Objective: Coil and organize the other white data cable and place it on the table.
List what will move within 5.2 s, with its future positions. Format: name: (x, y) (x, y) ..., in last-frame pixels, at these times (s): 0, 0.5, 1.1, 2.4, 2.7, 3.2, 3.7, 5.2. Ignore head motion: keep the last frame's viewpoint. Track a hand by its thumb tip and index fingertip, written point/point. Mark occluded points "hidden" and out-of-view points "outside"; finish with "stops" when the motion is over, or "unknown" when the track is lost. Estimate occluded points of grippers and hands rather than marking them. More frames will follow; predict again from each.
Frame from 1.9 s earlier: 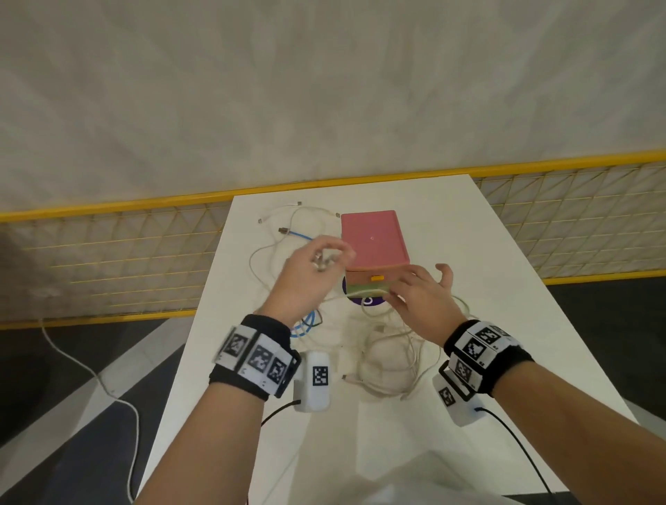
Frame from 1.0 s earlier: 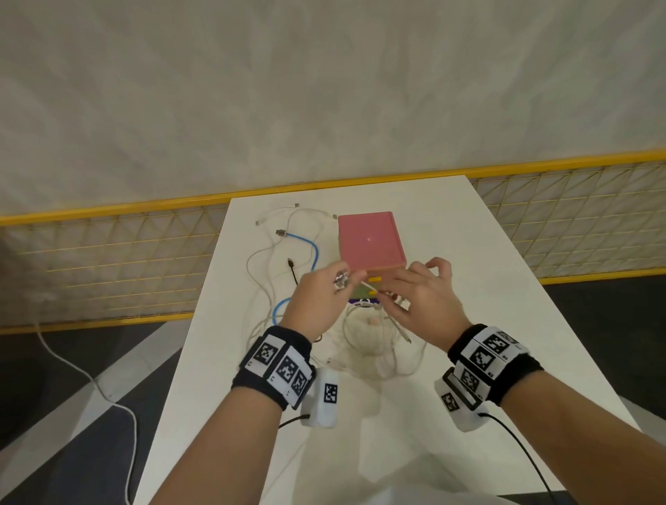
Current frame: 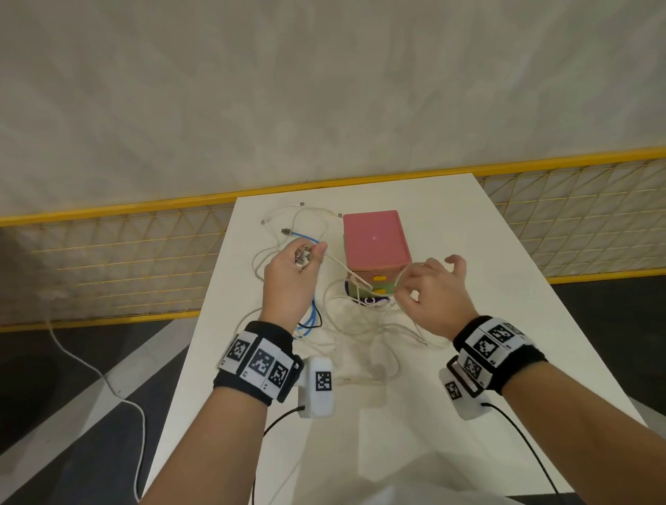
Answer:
bundle of white, blue and black cables: (300, 276) (303, 269) (304, 277) (302, 282) (303, 281) (297, 279) (292, 283) (285, 306)
left hand: (322, 241)/(320, 254) (337, 229)/(333, 250) (365, 276)/(345, 287) (317, 223)/(303, 200) (341, 257)/(330, 270) (345, 266)/(335, 273) (306, 259)/(294, 237) (287, 284)/(299, 313)
right hand: (402, 285)/(400, 299) (381, 288)/(371, 284) (371, 289)/(377, 288) (377, 281)/(366, 288) (365, 277)/(366, 292) (353, 282)/(350, 289) (366, 289)/(355, 284) (326, 315)/(335, 325)

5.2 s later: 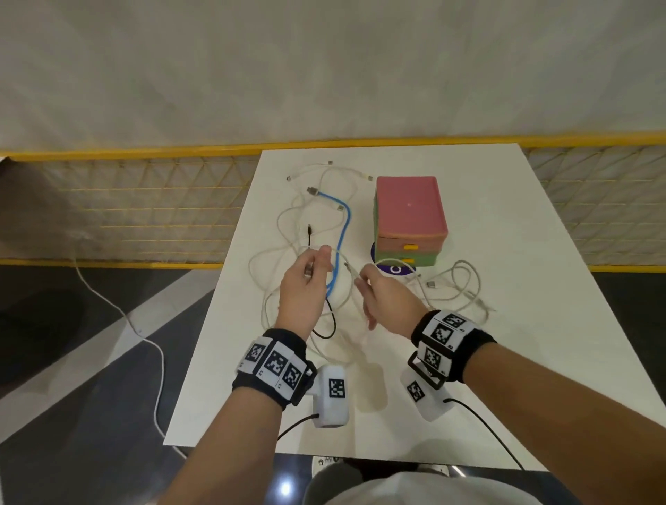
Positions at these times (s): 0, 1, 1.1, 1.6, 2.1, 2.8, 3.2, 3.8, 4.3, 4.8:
bundle of white, blue and black cables: (317, 266) (328, 243) (334, 248) (332, 254) (336, 249) (333, 246) (341, 229) (341, 230) (338, 241) (326, 252)
white data cable: (411, 283) (423, 280) (412, 281) (415, 281) (427, 275) (434, 266) (442, 243) (463, 275) (453, 296) (444, 310)
left hand: (321, 244)/(330, 274) (363, 208)/(363, 237) (322, 189)/(331, 220) (409, 244)/(404, 259) (420, 234)/(412, 240) (383, 270)/(412, 216) (351, 223)/(320, 168) (356, 207)/(352, 210) (341, 193)/(339, 208) (373, 242)/(368, 230)
right hand: (356, 280)/(363, 290) (373, 266)/(372, 277) (383, 284)/(385, 299) (406, 238)/(404, 249) (418, 229)/(421, 246) (434, 234)/(428, 245) (456, 231)/(450, 245) (434, 256)/(429, 272) (441, 268)/(439, 280) (378, 235)/(373, 233)

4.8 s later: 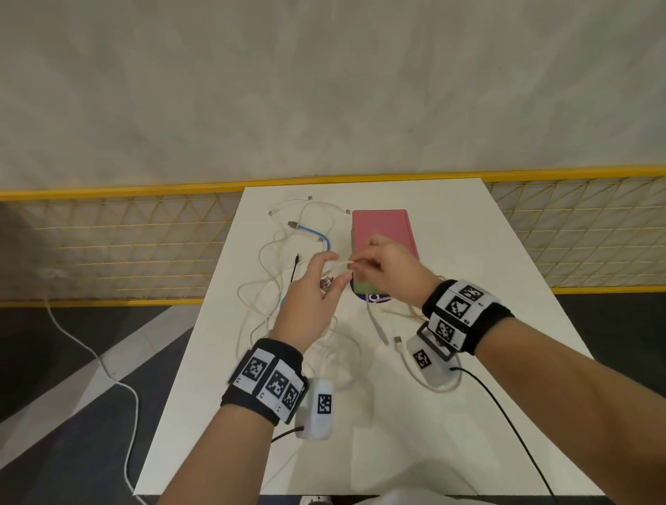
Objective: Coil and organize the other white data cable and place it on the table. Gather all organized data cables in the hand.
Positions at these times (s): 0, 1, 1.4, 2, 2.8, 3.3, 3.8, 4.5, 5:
bundle of white, blue and black cables: (304, 281) (309, 291) (312, 292) (325, 265) (326, 267) (317, 261) (329, 260) (364, 281) (365, 294)
white data cable: (416, 333) (427, 317) (432, 325) (381, 305) (402, 290) (412, 258) (448, 257) hidden hidden
left hand: (348, 270)/(343, 260) (360, 286)/(355, 311) (364, 289)/(359, 313) (370, 229)/(368, 259) (416, 258)/(398, 278) (312, 214)/(317, 218) (372, 233)/(376, 236) (376, 224)/(390, 233) (402, 247)/(389, 253)
right hand: (353, 264)/(348, 262) (442, 329)/(441, 311) (453, 326)/(455, 318) (377, 304)/(375, 308) (410, 253)/(401, 236) (446, 273)/(447, 286) (371, 284)/(379, 217) (351, 262)/(359, 277) (355, 289)/(348, 265)

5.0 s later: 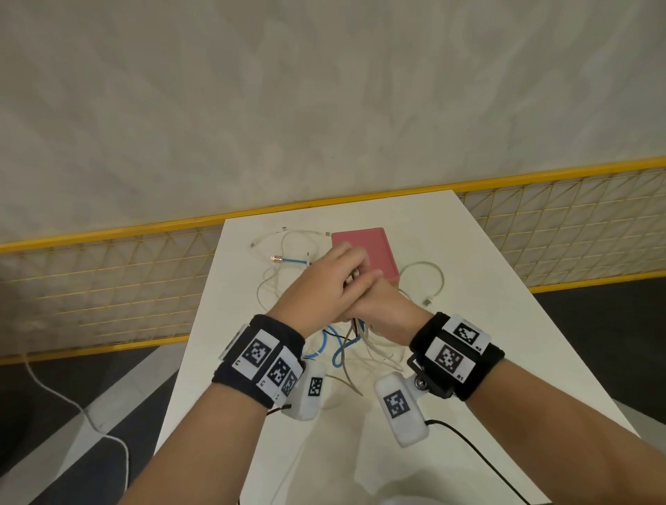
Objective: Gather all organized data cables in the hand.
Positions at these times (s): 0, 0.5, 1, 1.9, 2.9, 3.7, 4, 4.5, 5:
bundle of white, blue and black cables: (343, 318) (347, 292) (353, 326) (367, 301) (359, 263) (382, 263) (370, 239) (368, 227) (359, 223)
left hand: (374, 268)/(362, 275) (341, 235)/(333, 257) (370, 273)/(372, 274) (360, 257)/(357, 258) (337, 230)/(321, 276) (373, 234)/(346, 270) (323, 201)/(302, 250) (348, 187)/(316, 228) (303, 164)/(282, 215)
right hand: (333, 314)/(325, 290) (340, 319)/(363, 312) (349, 324)/(352, 315) (371, 299)/(384, 296) (375, 269)/(377, 278) (374, 265)/(363, 257) (420, 275)/(422, 267) (391, 256)/(388, 258) (441, 305)/(449, 311)

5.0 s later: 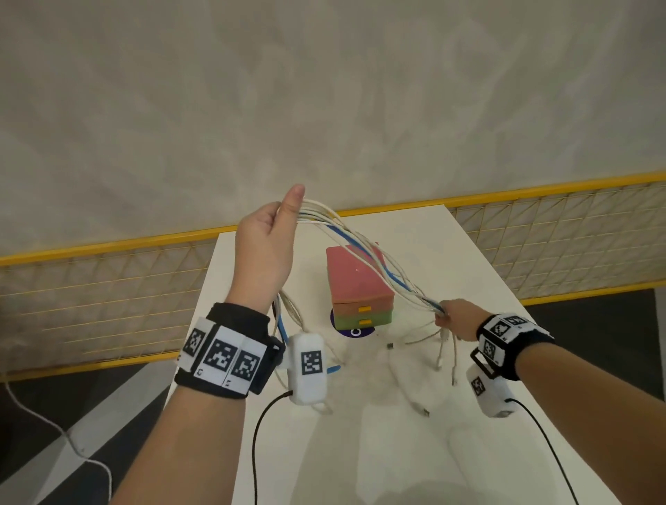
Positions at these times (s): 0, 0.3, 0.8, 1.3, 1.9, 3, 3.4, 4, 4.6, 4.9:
bundle of white, blue and black cables: (354, 239) (338, 226) (373, 300) (386, 270) (385, 279) (383, 309) (386, 285) (401, 308) (380, 291) (390, 300)
left hand: (300, 183)/(279, 232) (300, 191)/(285, 235) (390, 243)/(354, 195) (356, 300)/(359, 295) (367, 294)/(363, 291) (385, 313)/(378, 309) (387, 254)/(393, 264) (399, 255)/(390, 262) (341, 241)/(345, 243) (399, 314)/(393, 299)
right hand: (436, 320)/(443, 325) (453, 305)/(439, 269) (364, 273)/(359, 254) (439, 251)/(437, 251) (412, 276)/(395, 270) (386, 311)/(384, 307) (374, 288)/(377, 306) (369, 285)/(371, 280) (379, 296)/(389, 311) (376, 304)/(376, 310)

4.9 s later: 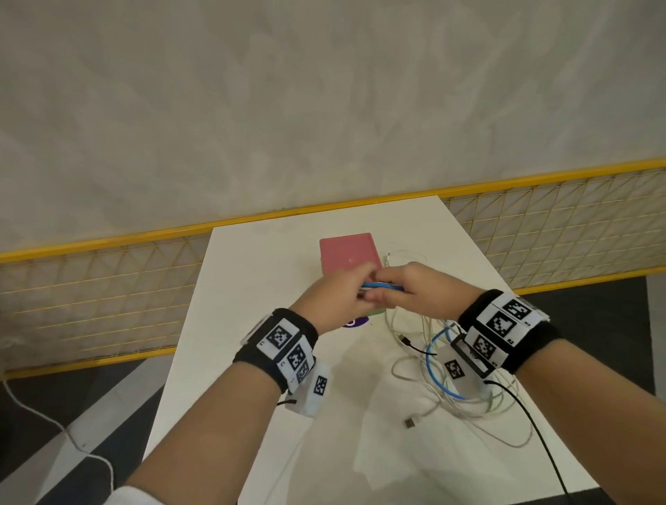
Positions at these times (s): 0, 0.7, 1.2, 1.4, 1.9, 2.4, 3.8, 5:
bundle of white, blue and black cables: (380, 287) (354, 255) (324, 262) (319, 271) (355, 282) (342, 269) (312, 251) (328, 265)
left hand: (389, 301)/(383, 287) (380, 240)/(361, 247) (307, 213)/(327, 232) (302, 212)/(317, 215) (381, 302)/(359, 301) (358, 253)/(338, 288) (320, 211)/(315, 218) (339, 245)/(331, 264)
right hand: (366, 292)/(367, 298) (362, 276)/(357, 284) (353, 297)/(371, 320) (368, 303)/(365, 315) (363, 288)/(368, 260) (387, 278)/(390, 298) (332, 293)/(329, 287) (356, 273)/(359, 280)

